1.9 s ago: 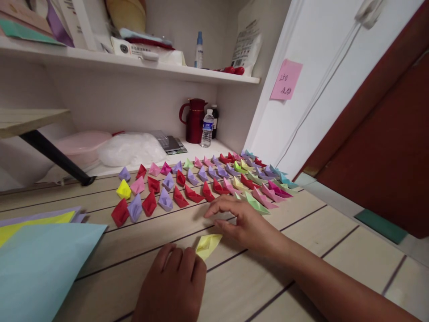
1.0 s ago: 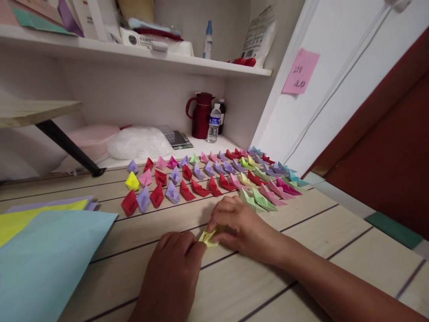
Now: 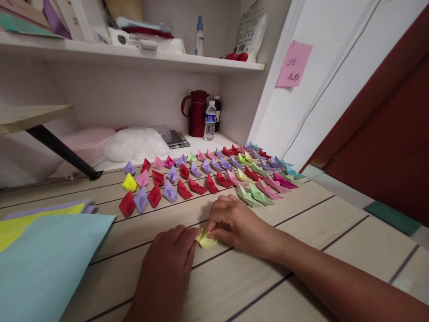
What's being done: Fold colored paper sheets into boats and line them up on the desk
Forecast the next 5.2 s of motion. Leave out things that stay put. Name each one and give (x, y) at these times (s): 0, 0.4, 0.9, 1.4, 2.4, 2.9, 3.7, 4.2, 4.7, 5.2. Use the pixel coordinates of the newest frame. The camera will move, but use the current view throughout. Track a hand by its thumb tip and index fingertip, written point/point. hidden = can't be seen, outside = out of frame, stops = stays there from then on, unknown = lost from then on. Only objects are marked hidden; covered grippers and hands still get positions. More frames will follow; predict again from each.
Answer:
pale yellow paper boat: (206, 240) (227, 194) (236, 194) (231, 200) (234, 203) (243, 209) (240, 208) (236, 201) (233, 201) (233, 201)
left hand: (192, 240)/(201, 234) (184, 235)/(189, 225) (187, 237)/(192, 235) (188, 237)/(196, 238) (189, 240)/(197, 239) (190, 240)/(199, 241) (191, 240)/(200, 243) stops
right hand: (210, 233)/(210, 235) (232, 193)/(233, 197) (239, 189)/(240, 192) (235, 191)/(239, 197) (247, 203)/(254, 209) (235, 192)/(242, 199) (243, 202)/(250, 207) (242, 196)/(245, 203) (238, 195)/(240, 201) (236, 189)/(244, 202)

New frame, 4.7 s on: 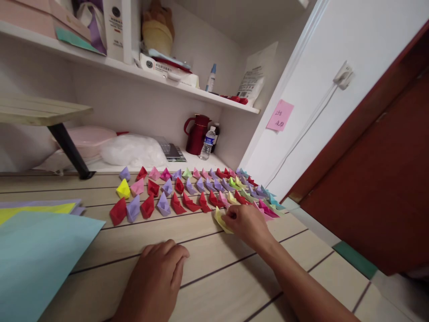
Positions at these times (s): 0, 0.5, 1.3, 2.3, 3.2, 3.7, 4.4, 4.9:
light blue paper sheet: (37, 259) (37, 259) (37, 259) (37, 259) (39, 236) outside outside outside
left hand: (180, 258)/(190, 264) (181, 258)/(191, 262) (180, 258)/(191, 264) (179, 234)/(203, 228) unknown
right hand: (228, 217)/(230, 223) (228, 210)/(233, 225) (229, 217)/(237, 236) (118, 272)/(69, 267) (33, 254)/(38, 271) outside outside outside

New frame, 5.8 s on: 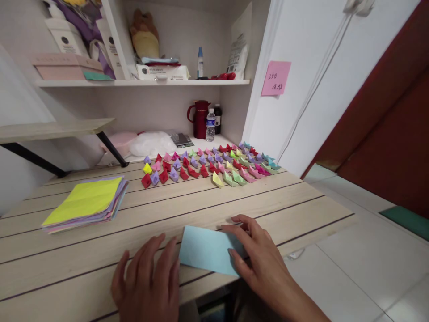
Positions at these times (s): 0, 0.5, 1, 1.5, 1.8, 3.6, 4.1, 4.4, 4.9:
light blue paper sheet: (211, 250) (214, 258) (208, 254) (206, 254) (206, 251) (220, 260) (214, 256) (211, 253) (213, 260)
left hand: (178, 264)/(179, 241) (197, 289)/(207, 261) (206, 291)/(208, 262) (204, 289)/(213, 261) (212, 284)/(214, 259) (211, 296)/(216, 273) (211, 292)/(214, 268) (213, 294)/(210, 267) (209, 299)/(212, 273)
right hand: (237, 252)/(224, 228) (239, 301)/(220, 256) (222, 244)/(226, 246) (222, 244)/(227, 241) (231, 231)/(227, 217) (192, 253)/(195, 245) (241, 294)/(218, 256) (230, 273)/(218, 249) (243, 298)/(216, 263)

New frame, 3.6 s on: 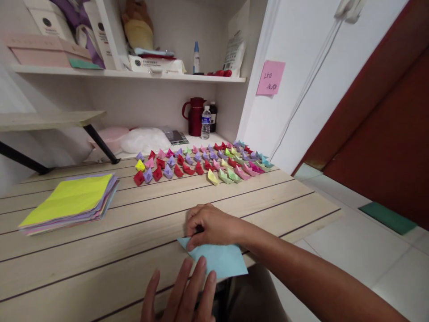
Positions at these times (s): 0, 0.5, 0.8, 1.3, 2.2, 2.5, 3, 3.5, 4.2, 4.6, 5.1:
light blue paper sheet: (216, 258) (210, 254) (207, 252) (209, 258) (204, 253) (203, 251) (204, 254) (192, 229) (179, 190) (177, 193) (174, 189)
left hand: (206, 295)/(212, 272) (207, 291)/(209, 266) (208, 293)/(205, 266) (204, 298)/(208, 271) (201, 295)/(206, 269) (195, 299)/(211, 266) (196, 296)/(213, 269) (181, 229)/(183, 226) (173, 193)/(173, 189) (172, 186)/(179, 179) (169, 183)/(179, 175)
right hand: (187, 252)/(190, 243) (236, 291)/(214, 254) (226, 271)/(213, 247) (239, 295)/(212, 261) (208, 254)/(216, 242) (215, 239)/(214, 218) (231, 277)/(215, 255) (200, 217)/(206, 224) (193, 171)/(181, 181) (189, 178)/(180, 173) (177, 203)/(176, 171)

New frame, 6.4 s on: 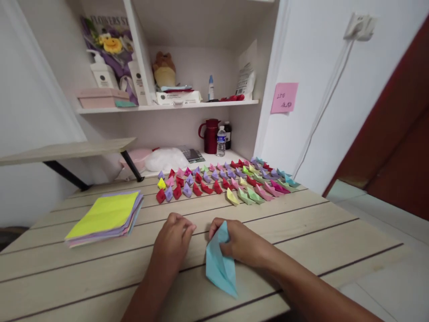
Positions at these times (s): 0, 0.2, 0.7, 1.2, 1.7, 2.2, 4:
light blue paper sheet: (220, 259) (223, 270) (220, 281) (226, 288) (223, 289) (232, 309) (233, 288)
left hand: (196, 226)/(197, 232) (197, 242)/(201, 237) (197, 288)/(202, 261) (198, 293)/(214, 270) (196, 297)/(214, 279) outside/(221, 295) (235, 321)/(242, 300)
right hand: (224, 253)/(212, 242) (229, 258)/(216, 248) (232, 269)/(212, 261) (241, 288)/(211, 268) (239, 287)/(229, 286) outside/(239, 292) (246, 281)/(244, 271)

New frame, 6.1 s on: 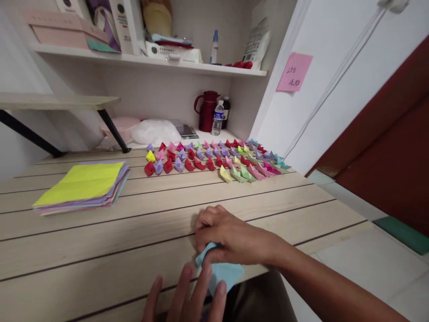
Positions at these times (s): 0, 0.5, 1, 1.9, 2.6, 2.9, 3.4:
light blue paper sheet: (220, 270) (215, 256) (223, 272) (216, 255) (218, 255) (217, 253) (215, 252)
right hand: (200, 265)/(199, 252) (234, 306)/(223, 265) (235, 294)/(233, 273) (222, 256)/(226, 256) (253, 287)/(239, 262) (227, 290)/(222, 257) (233, 285)/(223, 255)

